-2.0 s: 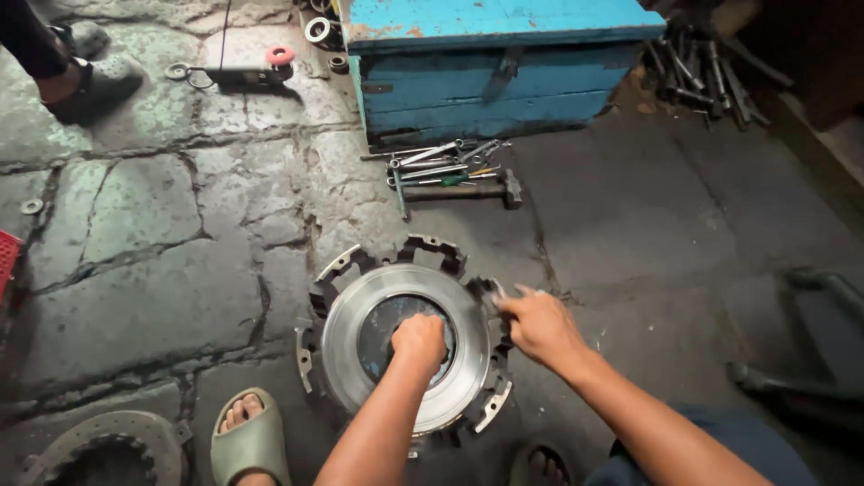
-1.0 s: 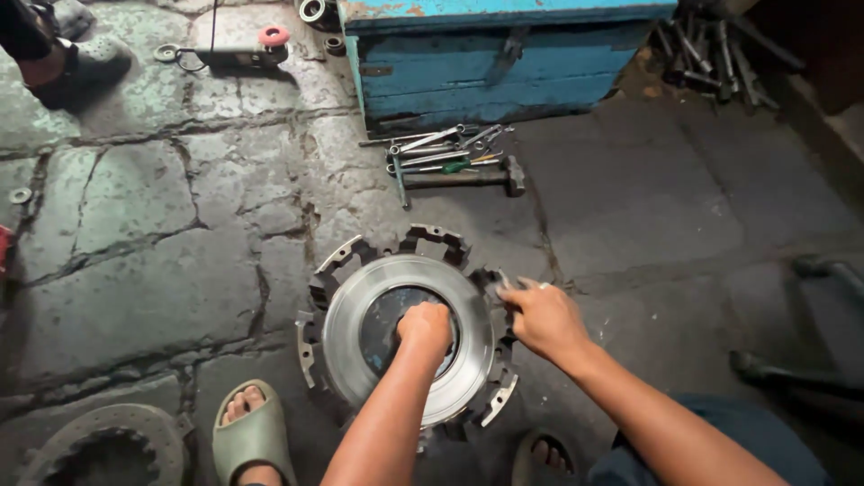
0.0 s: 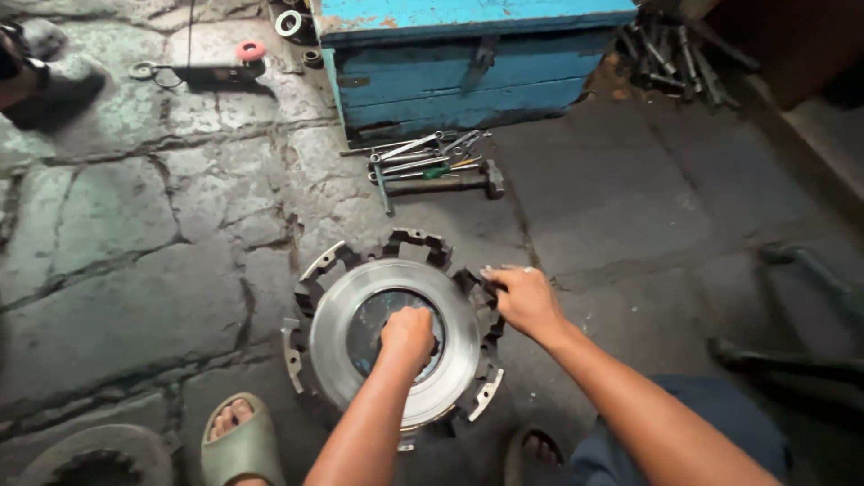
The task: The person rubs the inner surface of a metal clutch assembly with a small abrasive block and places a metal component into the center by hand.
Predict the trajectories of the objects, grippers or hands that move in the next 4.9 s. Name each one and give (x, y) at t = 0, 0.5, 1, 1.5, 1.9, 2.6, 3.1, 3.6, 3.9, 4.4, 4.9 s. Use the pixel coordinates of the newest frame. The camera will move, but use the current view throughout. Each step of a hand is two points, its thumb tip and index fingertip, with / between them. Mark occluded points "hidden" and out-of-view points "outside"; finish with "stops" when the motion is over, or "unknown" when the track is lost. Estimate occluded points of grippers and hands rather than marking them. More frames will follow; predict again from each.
right hand: (501, 289)/(488, 276) (510, 315)/(487, 294) (499, 300)/(479, 282) (506, 309)/(481, 291) (508, 298)/(491, 285) (504, 306)/(488, 292) (505, 307)/(485, 285) (505, 310)/(486, 292) (501, 308)/(482, 291) (502, 301)/(484, 285) (500, 307)/(479, 291)

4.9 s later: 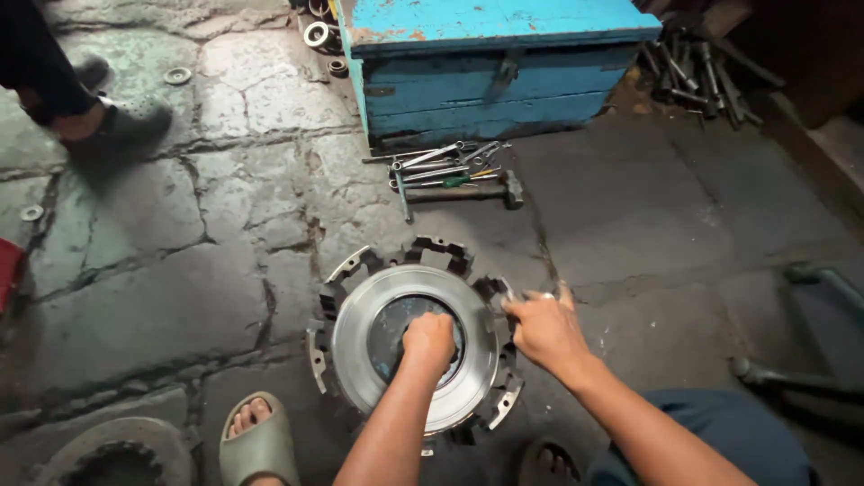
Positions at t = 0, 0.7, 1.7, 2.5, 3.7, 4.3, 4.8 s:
right hand: (522, 318)/(502, 300) (532, 324)/(511, 302) (525, 314)/(506, 295) (524, 321)/(509, 308) (504, 327)/(497, 307) (529, 327)/(513, 304) (526, 316)/(513, 296)

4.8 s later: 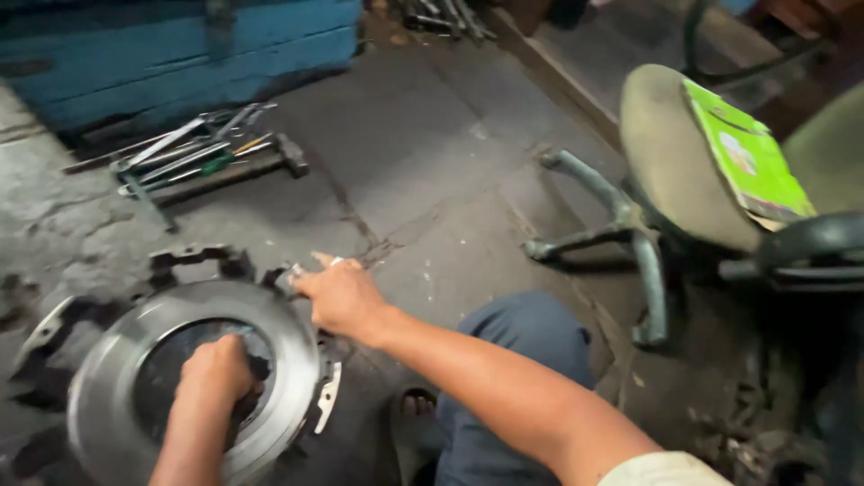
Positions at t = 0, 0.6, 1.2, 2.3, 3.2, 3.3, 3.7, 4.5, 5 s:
small gray abrasive piece: (296, 277) (306, 292) (321, 298) (310, 287) (315, 297) (306, 287) (298, 280) (300, 283) (293, 278)
left hand: (254, 387)/(240, 357) (251, 363)/(247, 358) (250, 359)/(245, 352) (248, 369)/(246, 361) (247, 375)/(244, 364) stops
right hand: (315, 297)/(295, 282) (318, 306)/(292, 293) (333, 314)/(303, 301) (327, 305)/(299, 295) (333, 313)/(302, 301) (320, 304)/(295, 292) (312, 300)/(290, 290) (307, 294)/(285, 288) (303, 294)/(285, 289)

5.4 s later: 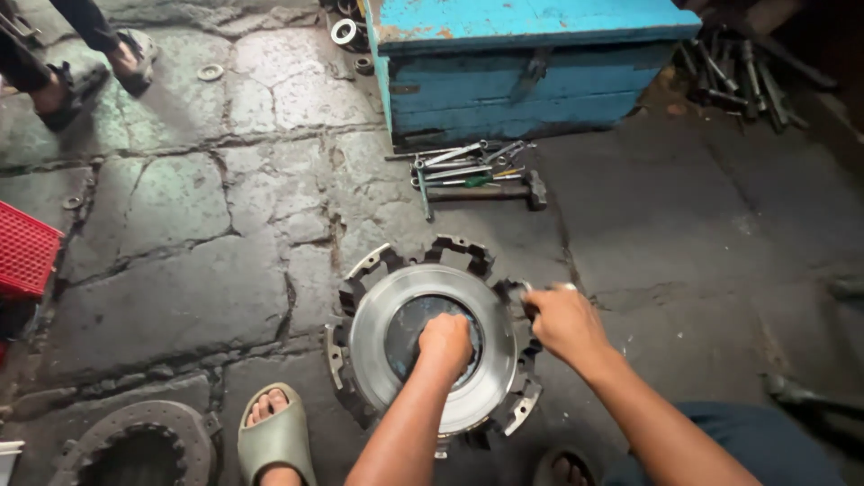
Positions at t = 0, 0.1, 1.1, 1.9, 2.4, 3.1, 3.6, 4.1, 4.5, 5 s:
small gray abrasive piece: (527, 292) (524, 285) (531, 303) (524, 295) (541, 301) (568, 335) (563, 332) (559, 330) (574, 260) (549, 318)
right hand: (543, 311)/(523, 294) (543, 306)/(525, 291) (543, 311)/(527, 300) (521, 300)/(524, 280) (534, 305)/(543, 284) (593, 350)/(608, 345) (563, 347)/(582, 331) (562, 325)/(570, 316) (585, 257)/(575, 239) (557, 307)/(552, 300)

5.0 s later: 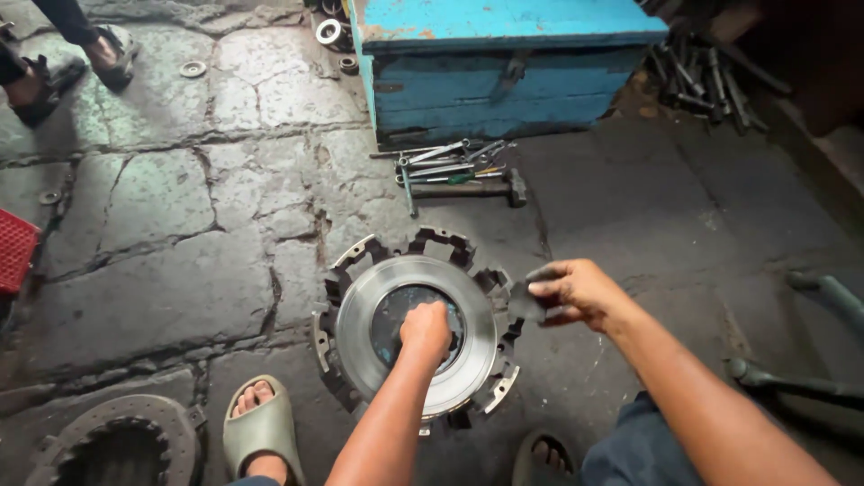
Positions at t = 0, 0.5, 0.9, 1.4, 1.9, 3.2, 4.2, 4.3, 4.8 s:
small gray abrasive piece: (528, 300) (520, 311) (524, 289) (517, 298) (524, 305) (525, 300) (522, 295) (519, 294) (515, 285)
right hand: (535, 288)/(531, 282) (526, 302)/(520, 291) (533, 284)/(527, 277) (526, 308)/(519, 297) (517, 304)/(523, 293) (515, 292)/(519, 290) (512, 284)/(522, 284) stops

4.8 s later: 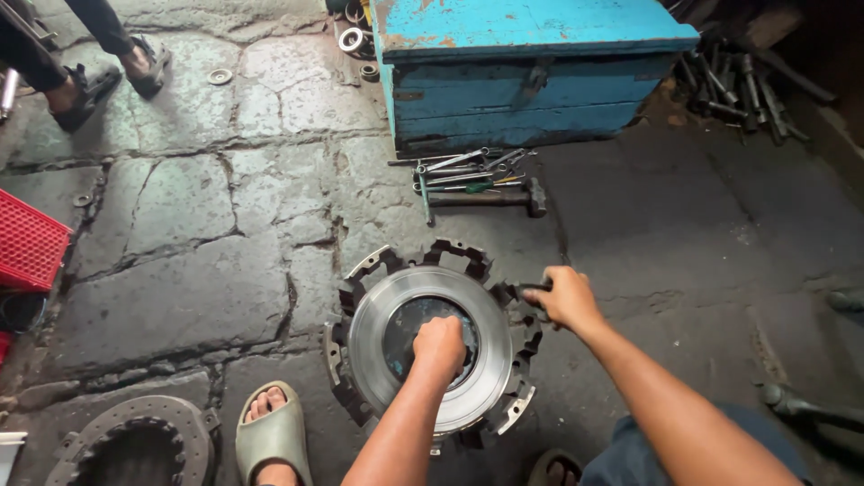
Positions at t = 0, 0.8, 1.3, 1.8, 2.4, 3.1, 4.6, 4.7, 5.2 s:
small gray abrasive piece: (532, 300) (536, 319) (557, 311) (537, 317) (533, 298) (543, 305) (535, 323) (537, 323) (537, 307)
right hand: (525, 297)/(546, 300) (524, 308)/(541, 311) (548, 307)/(560, 311) (523, 312)/(541, 314) (523, 291)/(539, 296) (527, 298)/(543, 297) (522, 318)/(541, 316) (522, 314)/(539, 307) (523, 298)/(538, 290)

